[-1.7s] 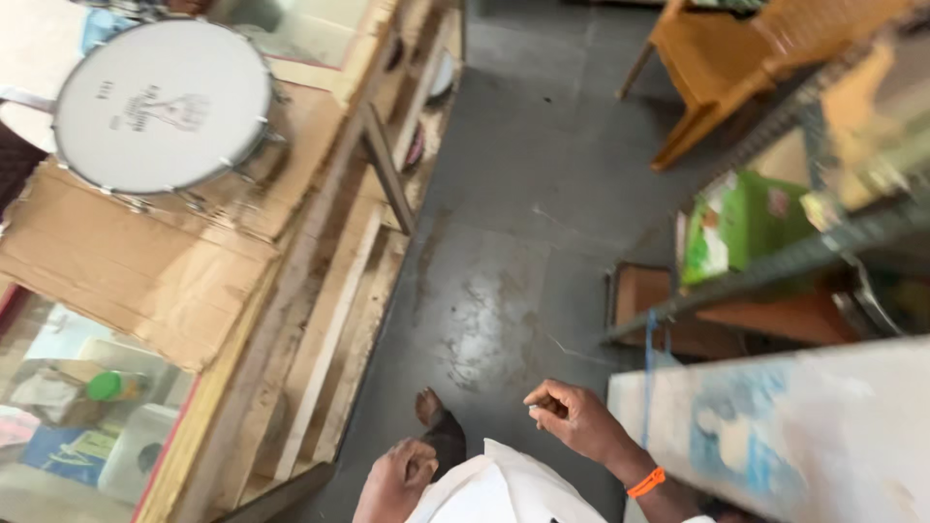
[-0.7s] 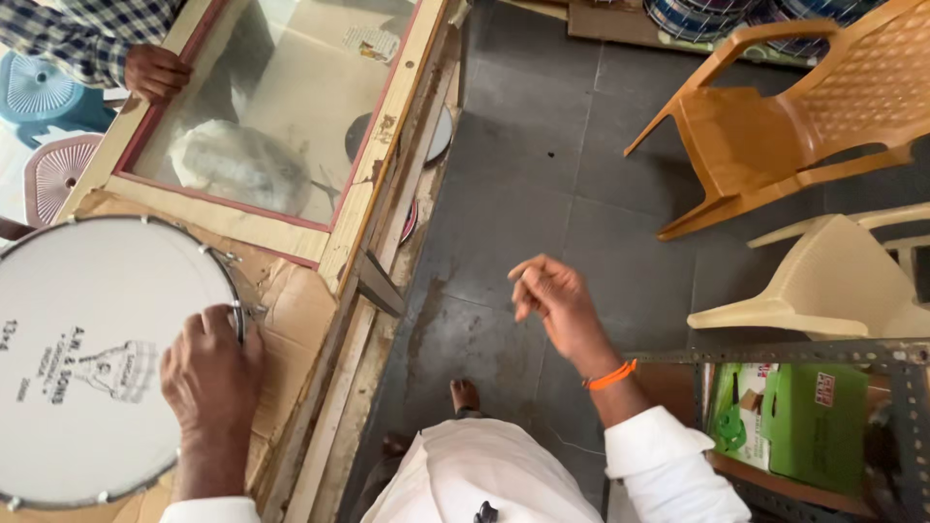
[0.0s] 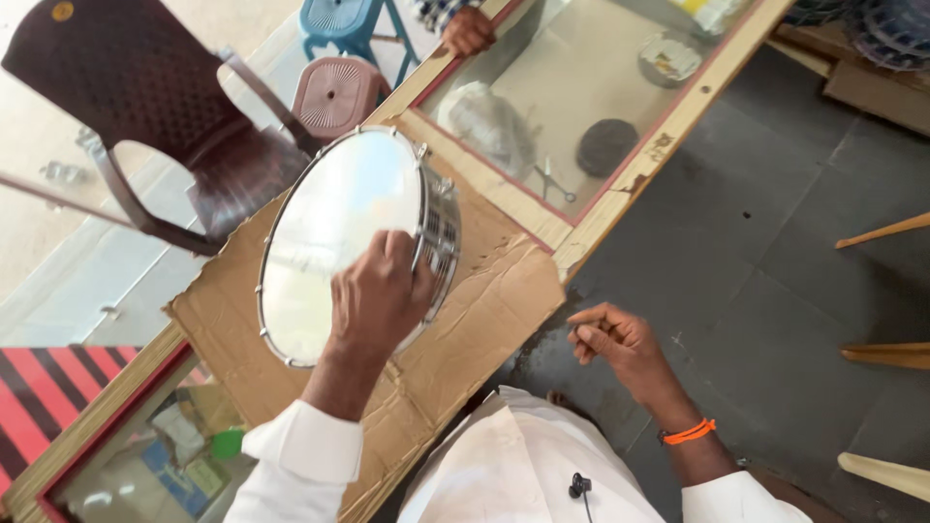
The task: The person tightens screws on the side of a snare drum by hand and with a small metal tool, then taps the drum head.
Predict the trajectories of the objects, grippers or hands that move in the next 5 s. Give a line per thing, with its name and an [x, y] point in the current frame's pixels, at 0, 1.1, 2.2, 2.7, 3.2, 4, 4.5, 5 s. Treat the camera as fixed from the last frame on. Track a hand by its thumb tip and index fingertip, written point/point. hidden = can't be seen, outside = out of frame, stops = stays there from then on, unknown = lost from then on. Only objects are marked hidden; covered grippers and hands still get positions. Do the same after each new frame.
metal snare drum with white head: [359, 247] [421, 271] [416, 260] [389, 247] [363, 235] [255, 280] [221, 277] [227, 255]
small metal tension nut: [570, 333] [536, 254] hidden hidden hidden [425, 239] [387, 235] [379, 237]
left hand: [423, 260]/[408, 250] [411, 307]/[384, 302] [364, 249]/[339, 225] unknown
right hand: [584, 330]/[572, 326] [556, 251]/[542, 255] [399, 213]/[395, 201] [370, 251]/[358, 226] [371, 287]/[347, 277] [439, 239]/[424, 226] [395, 234]/[389, 221] [383, 241]/[379, 224]

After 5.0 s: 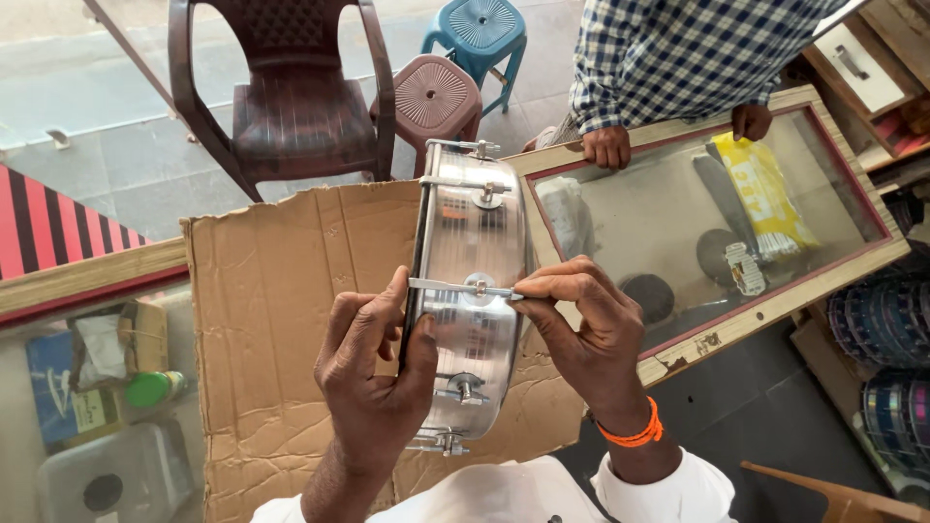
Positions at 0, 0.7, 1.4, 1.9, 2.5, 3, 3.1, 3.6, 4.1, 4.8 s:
metal snare drum with white head: [468, 295] [459, 300] [457, 302] [454, 312] [453, 308] [450, 309] [446, 305] [451, 305] [450, 299] [454, 293]
small metal tension nut: [514, 296] [499, 297] [493, 300] [491, 303] [488, 304] [478, 301] [483, 299] stops
left hand: [421, 319]/[402, 271] [414, 326]/[390, 277] [415, 325]/[389, 279] [410, 333]/[386, 283] [412, 334]/[389, 287] [407, 336]/[383, 286] [406, 335]/[382, 287] [408, 333]/[385, 287] [411, 331]/[389, 285] [415, 325]/[390, 279]
right hand: [512, 300]/[526, 286] [495, 311]/[502, 279] [494, 318]/[493, 283] [496, 320]/[508, 284] [546, 322]/[494, 290] [552, 319]/[497, 290] [556, 317]/[501, 284] [549, 302]/[495, 282] [542, 292]/[488, 282] [481, 303]/[487, 282]

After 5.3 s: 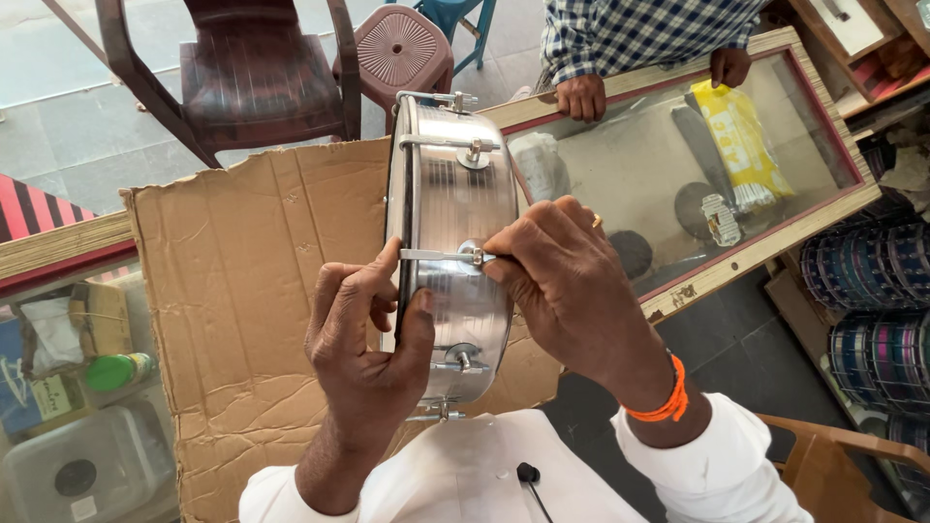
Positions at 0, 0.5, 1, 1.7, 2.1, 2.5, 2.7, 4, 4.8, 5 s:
metal snare drum with white head: [450, 254] [454, 253] [450, 254] [453, 255] [448, 254] [444, 251] [440, 247] [438, 215] [437, 221] [442, 226]
small metal tension nut: [485, 257] [495, 258] [499, 246] [501, 246] [495, 233] [499, 226] [490, 225] hidden hidden hidden
left hand: [418, 292]/[395, 245] [433, 288]/[410, 237] [435, 287]/[411, 231] [430, 281]/[410, 234] [432, 266]/[409, 217] [427, 257]/[403, 210] [424, 257]/[401, 212] [411, 277]/[386, 238] [409, 288]/[375, 252] [407, 281]/[361, 240]
right hand: [490, 264]/[497, 253] [485, 270]/[497, 242] [494, 262]/[505, 243] [500, 256]/[510, 238] [500, 237]/[504, 221] [489, 241]/[498, 214] [484, 235]/[493, 211] [476, 271]/[484, 244] [476, 271]/[484, 255] [467, 275]/[480, 257]

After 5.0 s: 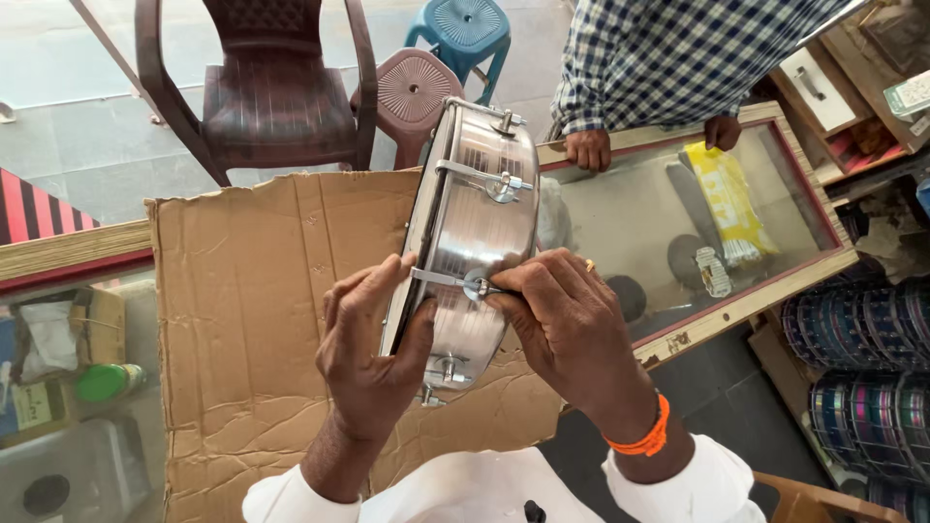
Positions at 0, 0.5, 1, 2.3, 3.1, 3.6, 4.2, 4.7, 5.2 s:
left hand: [429, 297]/[393, 254] [431, 298]/[407, 273] [418, 280]/[406, 246] [445, 327]/[428, 303] [442, 304]/[415, 274] [444, 298]/[423, 261] [439, 297]/[418, 260] [442, 294]/[420, 258] [440, 356]/[409, 311]
right hand: [487, 294]/[501, 278] [484, 290]/[499, 266] [481, 288]/[494, 261] [528, 202]/[543, 201] [525, 191]/[534, 184] [507, 293]/[524, 273] [503, 292]/[516, 271] [502, 285]/[516, 270] [507, 321]/[533, 281]

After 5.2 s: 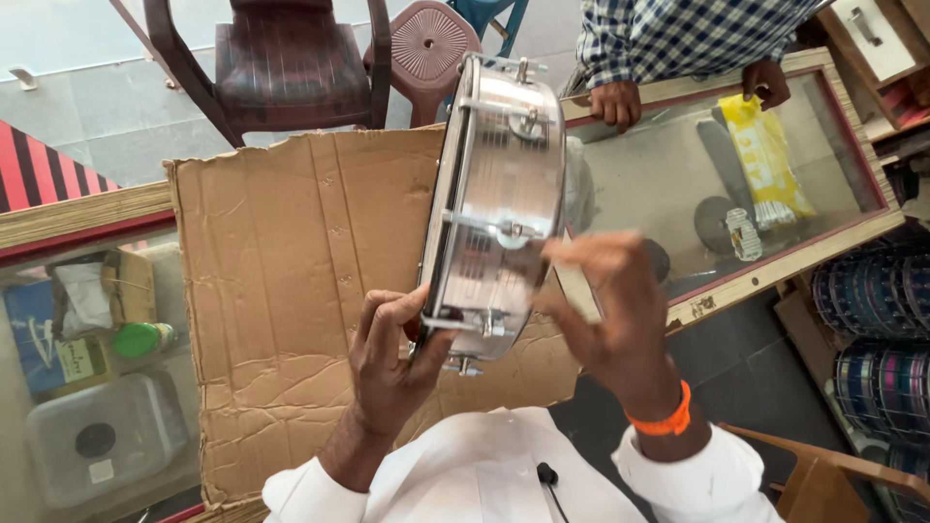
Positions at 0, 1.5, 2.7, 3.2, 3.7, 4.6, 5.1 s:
metal snare drum with white head: [494, 211] [507, 205] [481, 229] [489, 223] [486, 227] [476, 225] [472, 215]
left hand: [459, 326]/[429, 281] [475, 251]/[445, 223] [449, 267]/[430, 244] [462, 270]/[440, 234] [457, 267]/[438, 234] [458, 260]/[444, 228] unknown
right hand: [528, 291]/[556, 250] [544, 249]/[542, 228] [545, 246]/[560, 206] [516, 268]/[533, 248] [516, 268]/[525, 242] [514, 275]/[513, 252] [478, 259]/[471, 238]

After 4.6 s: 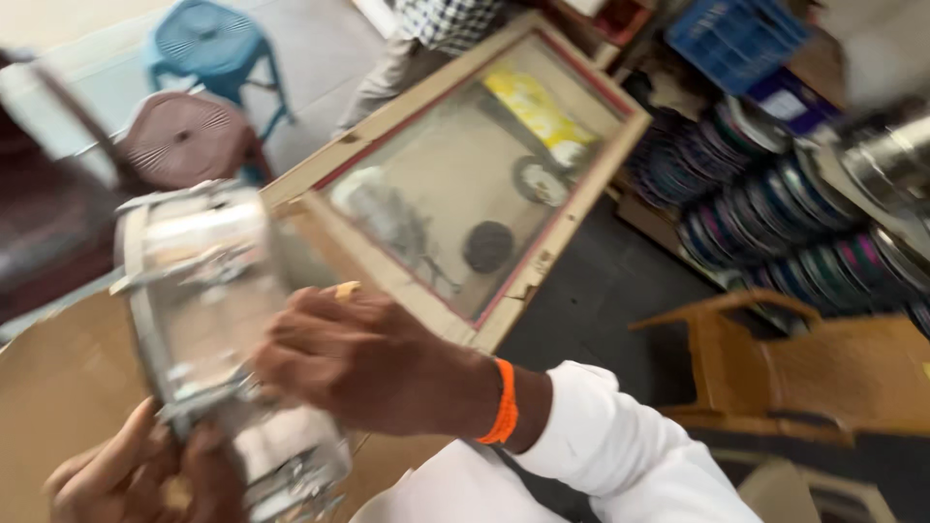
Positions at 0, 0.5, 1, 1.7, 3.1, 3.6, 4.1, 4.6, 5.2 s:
metal snare drum with white head: [230, 349] [219, 341] [207, 333] [270, 353] [236, 352] [232, 351] [235, 356] [229, 355] [235, 360]
right hand: [289, 388]/[271, 368] [234, 398]/[204, 387] [239, 361]/[238, 331] [325, 289]/[321, 254] [311, 371]/[302, 345] [300, 368]/[297, 350] [299, 373]/[284, 353] [285, 345]/[285, 326] [267, 250]/[278, 239]

